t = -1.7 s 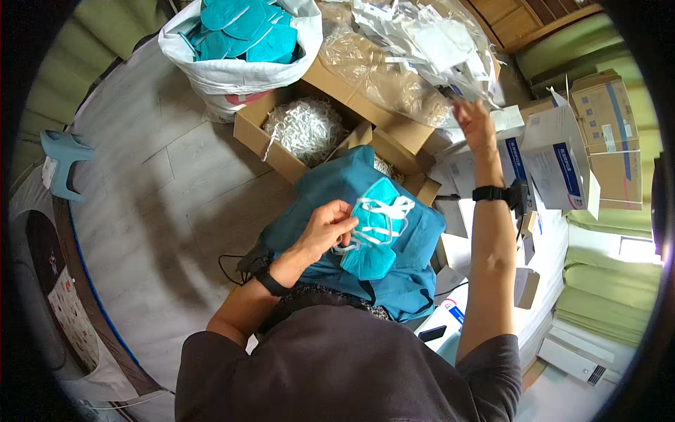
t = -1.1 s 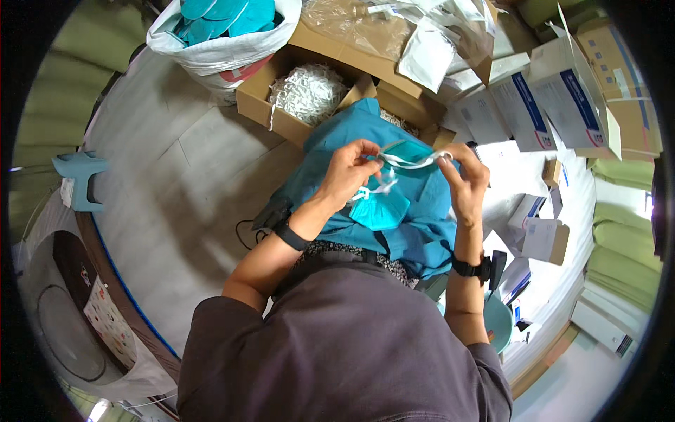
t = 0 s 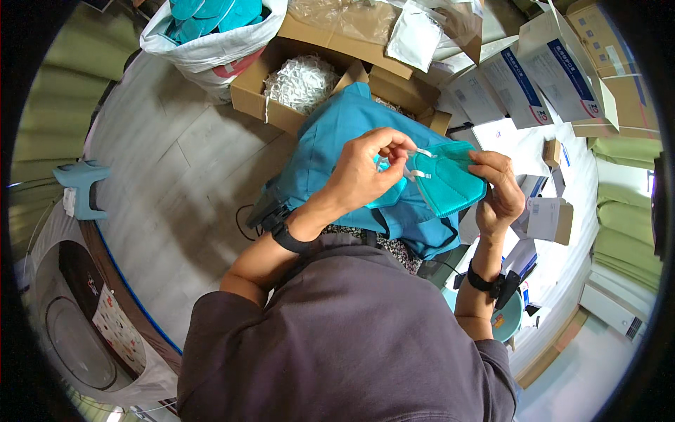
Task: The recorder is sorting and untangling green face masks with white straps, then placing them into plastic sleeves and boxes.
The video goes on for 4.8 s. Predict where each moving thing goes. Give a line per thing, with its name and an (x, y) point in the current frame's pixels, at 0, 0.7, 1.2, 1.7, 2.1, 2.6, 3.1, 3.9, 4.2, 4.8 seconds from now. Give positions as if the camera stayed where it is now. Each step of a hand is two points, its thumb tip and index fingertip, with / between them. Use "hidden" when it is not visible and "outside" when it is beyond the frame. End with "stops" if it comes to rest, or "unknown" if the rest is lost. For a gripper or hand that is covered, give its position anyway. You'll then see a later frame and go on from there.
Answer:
teal folded face mask: (449, 177) (473, 184) (482, 168) (343, 125) (326, 121) (352, 143) (361, 149) hidden hidden (321, 126)
teal folded face mask: (388, 190) (388, 190) (388, 190) (371, 184) (436, 169) (457, 174) (460, 168) (454, 152) (345, 110) (343, 106)
teal folded face mask: hidden hidden hidden (376, 173) (376, 173) (376, 173) (376, 173) (376, 173) (366, 160) (441, 133)
left hand: (400, 165)/(410, 142) (393, 169)/(395, 169) (318, 110)/(345, 141) (324, 96)/(359, 103) (396, 153)/(395, 146) (411, 162)/(410, 155) (430, 199)/(421, 188) (346, 102)/(367, 137) (291, 68)/(310, 78) (396, 114)/(403, 117)
right hand: (479, 179)/(476, 168) (496, 190)/(495, 177) (498, 177)/(492, 162) (388, 186)/(398, 191) (455, 152)/(458, 140) (485, 147)/(487, 137) (487, 138)/(486, 130) (470, 129)/(459, 123) (379, 159)/(386, 167) (479, 124)/(479, 109)

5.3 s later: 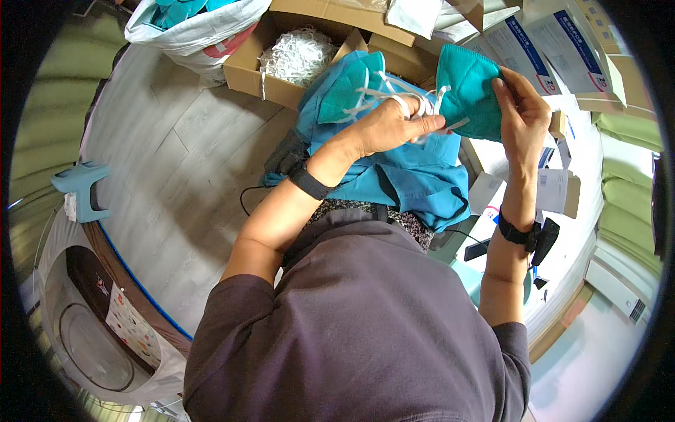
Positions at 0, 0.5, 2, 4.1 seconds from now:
teal folded face mask: (365, 76) (385, 102) hidden hidden
teal folded face mask: (469, 93) (509, 100) (424, 143) (420, 157)
left hand: (443, 120)/(435, 134) (418, 158)/(405, 177) (442, 169)/(427, 195) (446, 194)/(419, 216)
right hand: (497, 81)/(496, 70) (526, 92)/(526, 85) (479, 162)/(465, 168) (439, 178)/(466, 190)

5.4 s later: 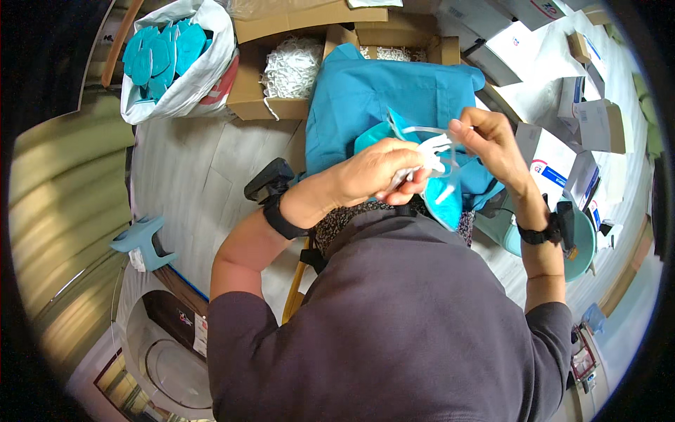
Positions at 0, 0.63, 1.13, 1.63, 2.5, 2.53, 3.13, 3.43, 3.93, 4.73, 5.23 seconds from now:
teal folded face mask: (444, 200) (440, 189) (439, 174) (434, 161) (438, 135) (438, 136) (444, 126) (433, 105) (376, 110) (378, 97) (358, 108)
teal folded face mask: (374, 142) (377, 180) (383, 146) (384, 130) (392, 125) (393, 126) (401, 103) (406, 113) (414, 131) hidden hidden
teal folded face mask: (402, 127) (405, 109) (428, 127) (426, 95) (416, 90) (416, 91) (417, 115) (416, 130) (416, 158) hidden hidden
left hand: (424, 156)/(414, 181) (407, 115)/(435, 139) (412, 95)/(425, 98) (400, 73)/(412, 79) (385, 23)/(391, 33) (383, 19)/(387, 30) (391, 55)/(395, 61) (373, 66)/(387, 92) (363, 87)/(354, 87) (393, 125)/(391, 117) (365, 121)/(363, 113)
right hand: (451, 126)/(465, 144) (446, 128)/(440, 124) (453, 84)/(450, 88) (464, 84)/(461, 90) (460, 90)/(455, 93) (460, 91)/(456, 94) (469, 90)/(463, 90) (388, 195)/(391, 183) (382, 205)/(401, 199) (411, 109)/(416, 113) (421, 102)/(420, 109)

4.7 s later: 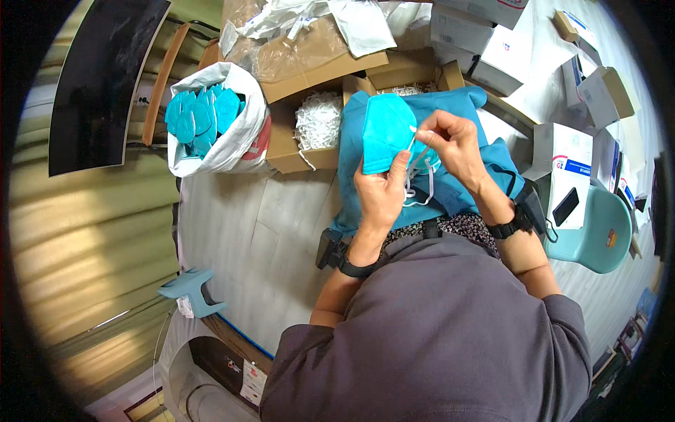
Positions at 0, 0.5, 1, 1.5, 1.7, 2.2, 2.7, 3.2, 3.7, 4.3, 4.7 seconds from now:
teal folded face mask: (387, 132) (372, 144) (375, 139) (413, 155) (403, 140) (389, 139) (373, 137) (380, 161) (390, 179) (412, 185) (418, 177)
teal folded face mask: hidden hidden hidden (421, 133) (421, 133) (421, 133) (421, 133) (421, 133) (421, 133) (414, 117) (372, 104)
bunch of white elastic straps: hidden hidden hidden hidden hidden hidden hidden (448, 133) (466, 193) (445, 156) (437, 151)
left hand: (404, 152)/(401, 147) (378, 153)/(376, 147) (397, 158)/(388, 152) (388, 167)/(404, 165) (397, 170)/(384, 158) (394, 162)/(386, 162) (378, 155)/(374, 155) (376, 177)/(372, 172) (391, 140)/(393, 144) (420, 147)/(413, 143) (411, 127)/(398, 122)
right hand: (417, 136)/(422, 139) (423, 128)/(424, 135) (413, 147)/(419, 145) (420, 145)/(415, 139) (420, 134)/(416, 133) (400, 151)/(403, 147) (401, 145)/(404, 150) (450, 111)/(456, 116) (455, 187)/(461, 190) (437, 125)/(446, 120) (417, 134)/(422, 126)

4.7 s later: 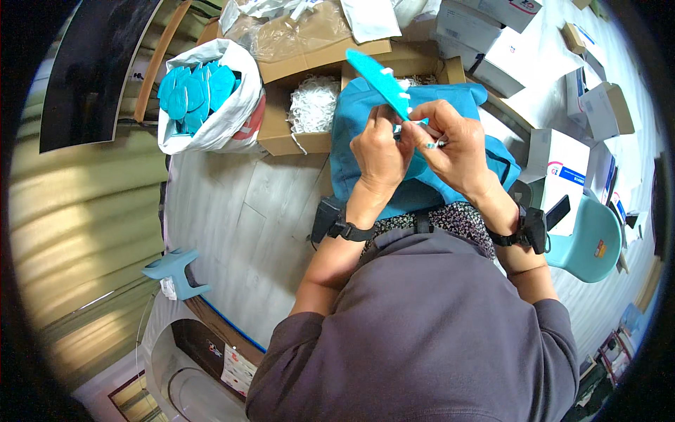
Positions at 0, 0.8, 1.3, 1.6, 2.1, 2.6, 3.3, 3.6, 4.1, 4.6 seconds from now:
teal folded face mask: (415, 167) (411, 172) (402, 197) (399, 195) (411, 189) (411, 196) (408, 184) (407, 186) (372, 219) (394, 190)
teal folded face mask: (379, 82) (411, 99) (421, 126) (405, 120) (401, 127) (406, 126) (388, 109) (384, 123) (424, 126) (391, 124)
bunch of white elastic straps: (437, 141) (454, 166) (461, 177) hidden hidden hidden hidden hidden hidden hidden
left hand: (411, 116)/(398, 110) (404, 122)/(402, 121) (393, 146)/(390, 158) (398, 137)/(399, 138) (399, 135)/(392, 144) (409, 147)/(407, 157) (384, 134)/(383, 143) (396, 145)/(391, 138) (391, 152)/(404, 158) (390, 149)/(382, 151)
right hand: (417, 122)/(423, 115) (412, 133)/(420, 131) (445, 97)/(446, 93) (417, 148)/(419, 139) (408, 166)/(406, 147) (414, 141)/(418, 135) (404, 144)/(413, 141) (425, 135)/(426, 128) (426, 123)/(420, 122) (405, 131)/(407, 125)

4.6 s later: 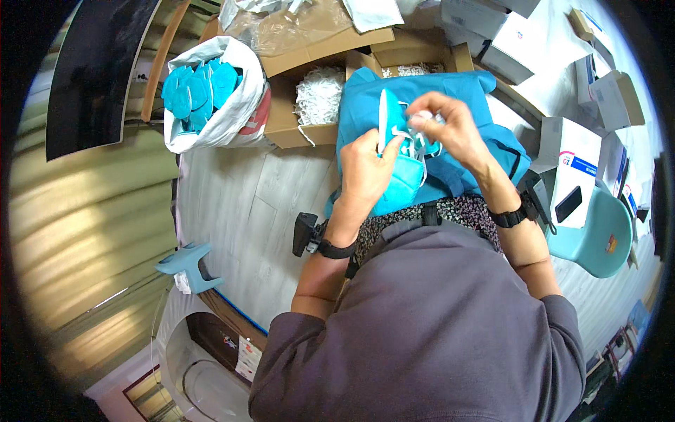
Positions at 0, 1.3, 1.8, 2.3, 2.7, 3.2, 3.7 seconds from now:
teal folded face mask: (401, 183) (399, 189) (357, 212) (370, 213) (407, 209) (398, 191) (395, 205)
teal folded face mask: (390, 118) (377, 123) (346, 150) (376, 200) (417, 195) (404, 179) (403, 193)
teal folded face mask: hidden (417, 131) (417, 131) (405, 142) (385, 129) (372, 115) (368, 140)
bunch of white elastic straps: hidden hidden (427, 111) (447, 100) (447, 100) (447, 100) (428, 113)
left hand: (396, 140)/(388, 142) (384, 143)/(382, 144) (340, 171)/(345, 165) (379, 164)/(380, 181) (421, 156)/(414, 153) (381, 142)/(380, 140) (375, 150)/(370, 137)
right hand: (410, 122)/(413, 116) (405, 153)/(408, 146) (446, 97)/(453, 93) (437, 143)/(431, 141) (420, 145)/(419, 138) (415, 129)/(414, 112) (434, 118)/(433, 114)

